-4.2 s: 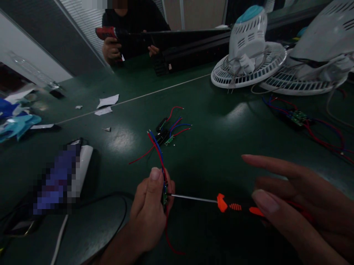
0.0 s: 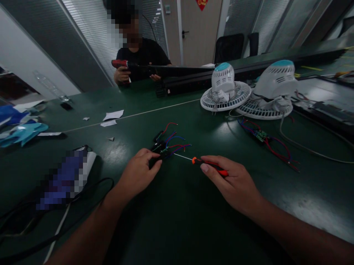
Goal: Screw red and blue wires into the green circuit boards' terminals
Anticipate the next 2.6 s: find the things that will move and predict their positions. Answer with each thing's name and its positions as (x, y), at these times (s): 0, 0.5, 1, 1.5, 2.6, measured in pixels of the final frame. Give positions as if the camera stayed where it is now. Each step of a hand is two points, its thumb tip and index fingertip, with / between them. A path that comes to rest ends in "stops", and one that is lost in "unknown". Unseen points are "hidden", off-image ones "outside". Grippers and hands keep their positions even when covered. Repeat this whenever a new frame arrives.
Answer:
orange and black screwdriver: (201, 163) (190, 166) (187, 172) (183, 174) (182, 145)
left hand: (161, 160)/(161, 158) (161, 158)/(163, 157) (158, 157)/(161, 156) (158, 158)/(161, 156) (155, 152)/(158, 151)
right hand: (203, 165)/(198, 161) (193, 171)/(188, 164) (187, 183)/(184, 172) (186, 185)/(184, 174) (171, 147)/(172, 146)

